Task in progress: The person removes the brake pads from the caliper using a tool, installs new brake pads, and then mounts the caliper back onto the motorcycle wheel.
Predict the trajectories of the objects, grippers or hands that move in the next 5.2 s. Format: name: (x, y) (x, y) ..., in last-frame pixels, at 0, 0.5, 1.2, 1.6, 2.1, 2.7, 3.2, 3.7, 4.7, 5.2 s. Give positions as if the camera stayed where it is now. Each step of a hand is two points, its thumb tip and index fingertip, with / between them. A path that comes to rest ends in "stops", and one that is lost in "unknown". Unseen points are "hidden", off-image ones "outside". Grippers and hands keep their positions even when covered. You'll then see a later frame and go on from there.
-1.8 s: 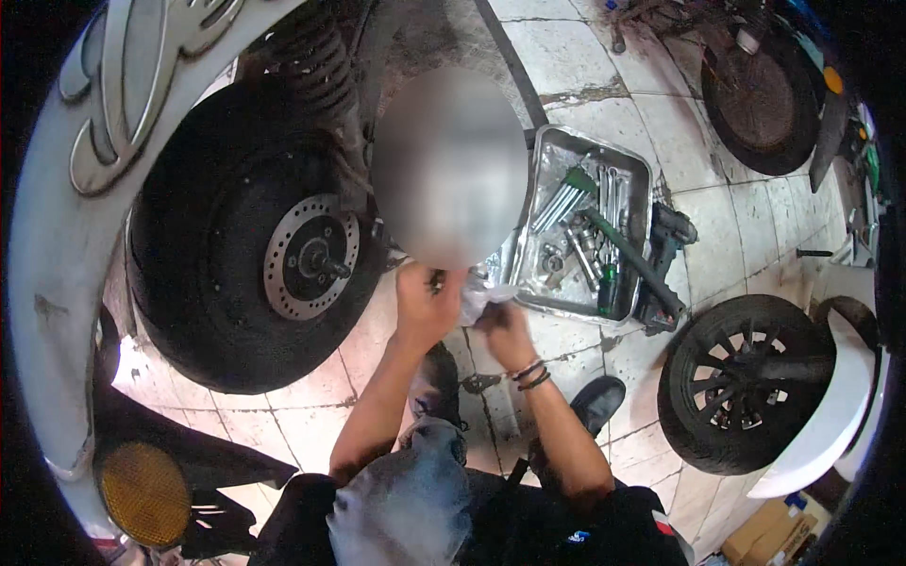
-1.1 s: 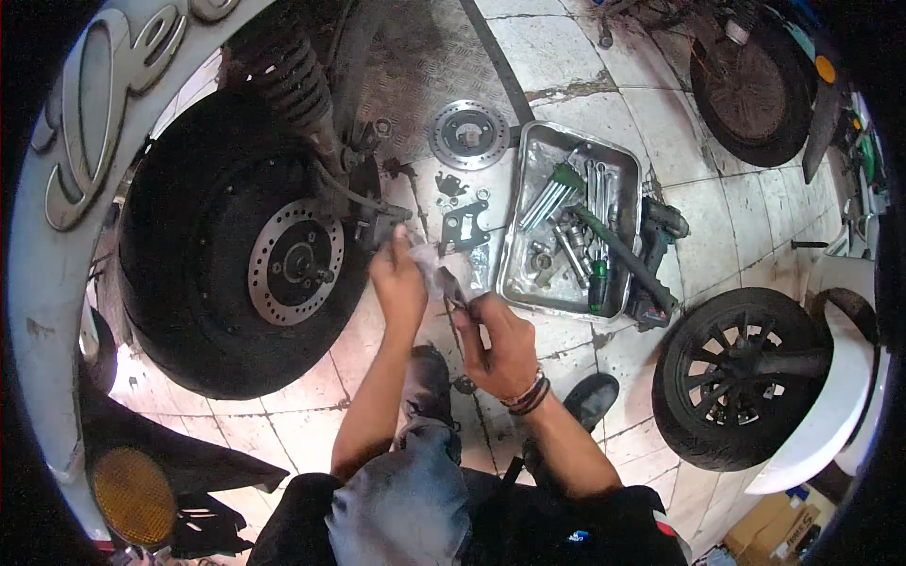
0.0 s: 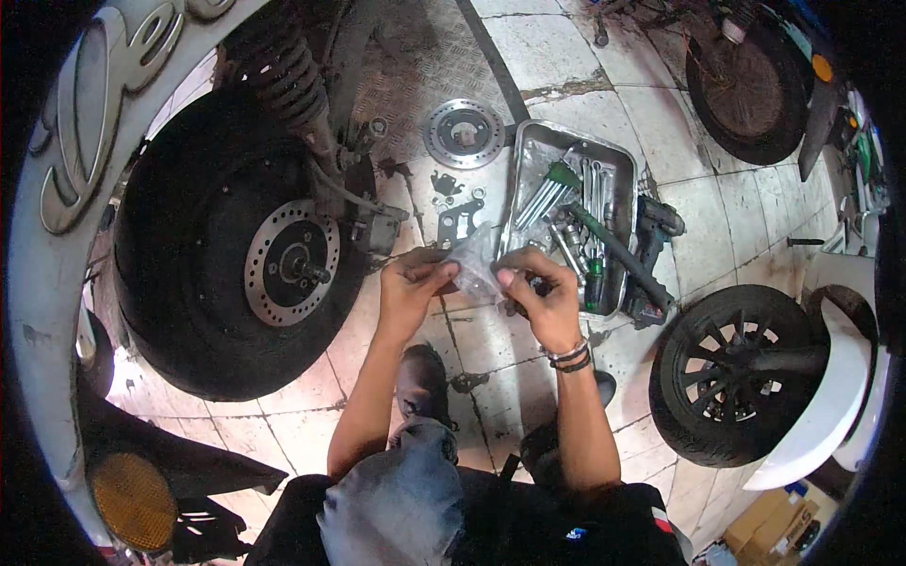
grey metal brake caliper: (377, 228) (377, 228) (377, 228) (377, 228) (368, 226) (413, 298) (472, 207) (491, 164) (475, 175) (475, 177)
dark brake pad with white logo: (521, 282) (517, 283) (512, 285) (484, 275) (438, 266) (466, 381) (581, 264) (568, 286) (526, 251) (529, 211)
small clear plastic bag: (477, 265) (481, 265) (486, 284) (478, 303) hidden hidden hidden hidden hidden hidden
left hand: (451, 265)/(446, 250) (454, 268)/(455, 253) (426, 250)/(429, 250) (445, 317)/(450, 306) (337, 241)/(357, 221) (359, 270)/(426, 244) (387, 193)/(477, 158) (408, 145)/(505, 120) (403, 148)/(485, 132) (411, 150)/(485, 134)
right hand: (499, 277)/(498, 270) (505, 262)/(500, 248) (503, 271)/(509, 264) (493, 265)/(488, 265) (455, 284)/(450, 264) (473, 389)/(475, 377) (594, 271)/(590, 220) (603, 261)/(574, 222) (556, 240)/(551, 224) (519, 227)/(546, 220)

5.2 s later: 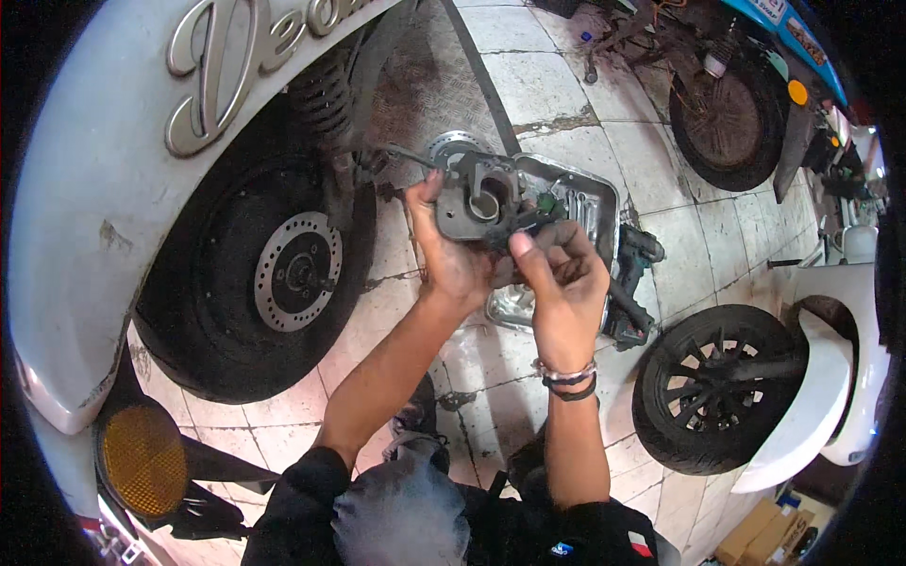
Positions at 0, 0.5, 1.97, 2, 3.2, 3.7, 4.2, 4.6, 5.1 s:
grey metal brake caliper: (477, 198) (476, 212) (470, 220) (470, 220) (463, 202) (471, 219) (485, 183) (484, 193) (493, 197)
dark brake pad with white logo: (521, 231) (504, 247) (478, 222) (479, 221) (468, 188) (473, 213) (490, 171) (484, 179) (477, 189)
screwdriver with dark handle: hidden hidden hidden hidden hidden hidden (463, 348) (472, 343) (485, 335)
left hand: (420, 173)/(484, 163) (426, 187)/(491, 179) (408, 188)/(487, 175) (407, 189)/(487, 176) (407, 171)/(459, 167) (415, 186)/(474, 179) (417, 139)/(503, 147) (413, 158)/(490, 154) (417, 159)/(495, 161)
right hand: (512, 244)/(536, 238) (523, 249)/(523, 245) (510, 232)/(496, 227) (515, 233)/(498, 228) (516, 179)/(502, 180) (522, 207)/(512, 198) (461, 348)/(466, 339) (431, 320)/(427, 303) (517, 263)/(507, 242)

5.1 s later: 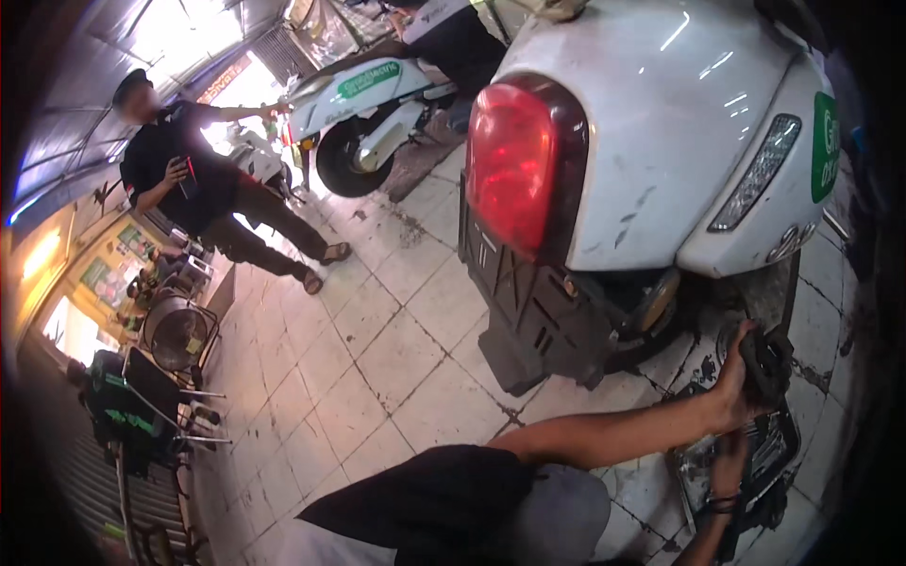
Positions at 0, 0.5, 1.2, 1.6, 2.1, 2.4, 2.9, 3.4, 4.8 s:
grey metal brake caliper: (766, 365) (754, 363) (767, 344) (766, 347) (757, 359) (755, 361) (767, 364) stops
screwdriver with dark handle: (662, 460) (680, 460) (744, 439) (789, 416) (779, 403) (774, 404) (781, 398) (664, 483) hidden
right hand: (722, 433)/(728, 415) (675, 470)/(684, 452) (631, 431)/(644, 422) (788, 425)/(792, 418) (778, 396)/(783, 395) (775, 394)/(777, 397) (785, 392)/(790, 393) (657, 484)/(663, 479) (789, 377)/(790, 368)

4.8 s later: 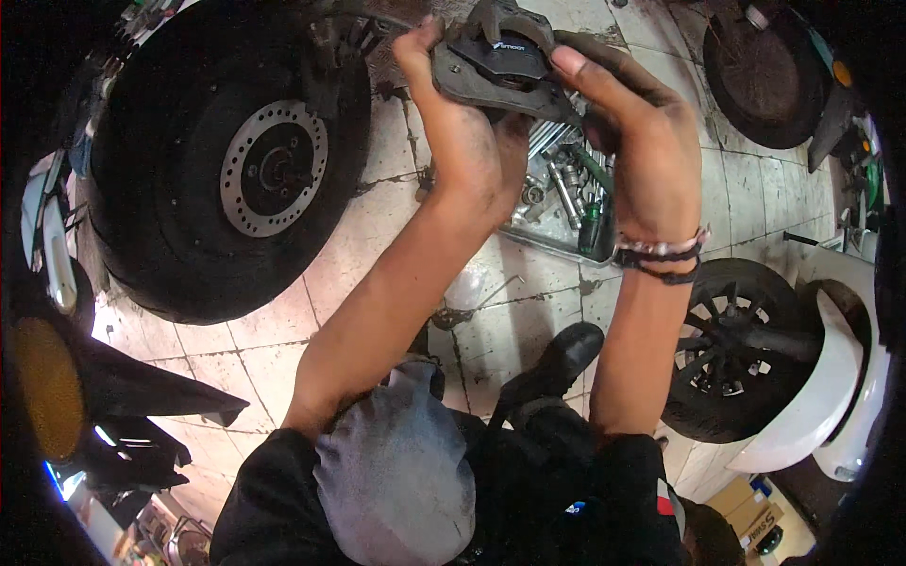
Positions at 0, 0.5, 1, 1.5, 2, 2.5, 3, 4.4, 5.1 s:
grey metal brake caliper: (500, 64) (492, 62) (478, 59) (475, 59) (476, 62) (468, 59) (475, 70) (497, 24) (496, 44)
dark brake pad with white logo: (507, 54) (500, 55) (494, 60) (489, 60) (490, 53) (479, 48) (486, 56) (503, 7) (509, 22)
screwdriver with dark handle: hidden hidden hidden hidden hidden hidden hidden (637, 205) (561, 79)
left hand: (408, 27)/(491, 13) (408, 20)/(497, 10) (406, 19)/(496, 17) (398, 24)/(489, 19) (401, 22)/(488, 18) (393, 24)/(479, 14) (400, 33)/(488, 23) outside outside
right hand: (566, 54)/(559, 42) (580, 53)/(576, 40) (539, 96)/(556, 67) (538, 100)/(551, 79) (553, 71)/(551, 60) (538, 74)/(562, 54) (545, 81)/(564, 80) (653, 228)/(635, 195) (567, 84)/(560, 114)

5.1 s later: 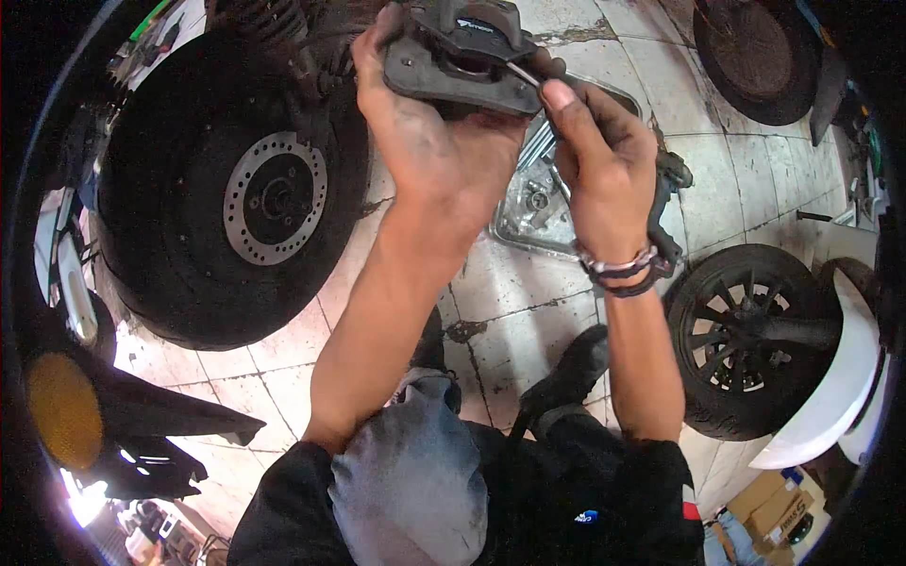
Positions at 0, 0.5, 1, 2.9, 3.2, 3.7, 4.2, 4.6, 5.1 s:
grey metal brake caliper: (463, 59) (466, 65) (403, 82) (464, 91) (456, 97) (459, 102) (453, 91) (452, 94) (455, 99)
dark brake pad with white logo: (473, 35) (476, 50) hidden (468, 83) (464, 89) (470, 93) (466, 81) (466, 87) (470, 92)
dark brake pad: hidden hidden hidden hidden (502, 273) (503, 203) (472, 143) (467, 130) (458, 116)
screwdriver with dark handle: (538, 85) (534, 291) hidden hidden hidden hidden hidden hidden hidden
small folded purple paper: hidden hidden hidden (596, 394) (531, 249) (546, 239) (548, 186) (539, 196) (547, 173)
left hand: (387, 15)/outside (387, 6)/outside (338, 51)/(389, 22) (400, 46)/(476, 41) (383, 51)/(466, 44) (394, 57)/(482, 54) (388, 54)/(475, 43) (397, 52)/(467, 48) (395, 59)/(466, 51)
right hand: (543, 90)/(542, 122) (526, 294)/(537, 292) (669, 558)/(639, 527) (615, 353)/(627, 343) (508, 203)/(527, 202) (521, 225)/(509, 175) (491, 181)/(478, 118) (483, 164)/(499, 102) (491, 138)/(514, 110)

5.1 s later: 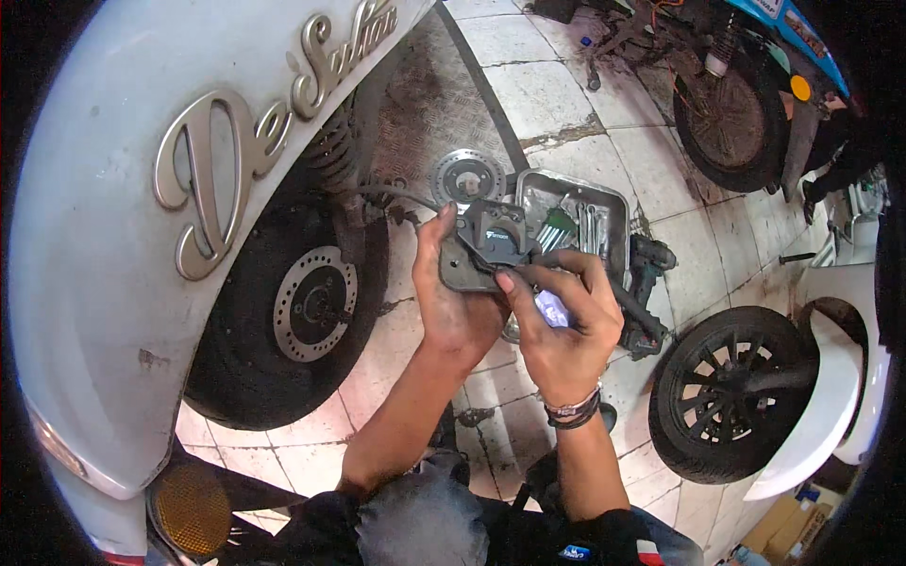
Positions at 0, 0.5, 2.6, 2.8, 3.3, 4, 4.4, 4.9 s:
grey metal brake caliper: (484, 246) (477, 247) (493, 208) (492, 206) (493, 215) (445, 279) (446, 288) (439, 293)
dark brake pad with white logo: (495, 241) (485, 239) (502, 196) (502, 197) (507, 207) (456, 277) (457, 295) (452, 301)
dark brake pad: (488, 265) (481, 263) (502, 224) (498, 219) (499, 225) hidden hidden hidden
small folded purple paper: (553, 308) (515, 443) hidden hidden hidden hidden hidden hidden
left hand: (437, 208)/(492, 204) (430, 206)/(487, 200) (427, 179)/(524, 170) (428, 179)/(509, 171) (438, 181)/(493, 174) (430, 297)/(437, 266) (435, 312)/(430, 269) (432, 312)/(428, 267)
right hand: (512, 281)/(530, 262) (503, 452)/(507, 400) (526, 236)/(550, 225) (526, 230)/(539, 218) (520, 230)/(538, 225) (511, 289)/(527, 268) (476, 356)/(479, 338) (516, 283)/(533, 262)

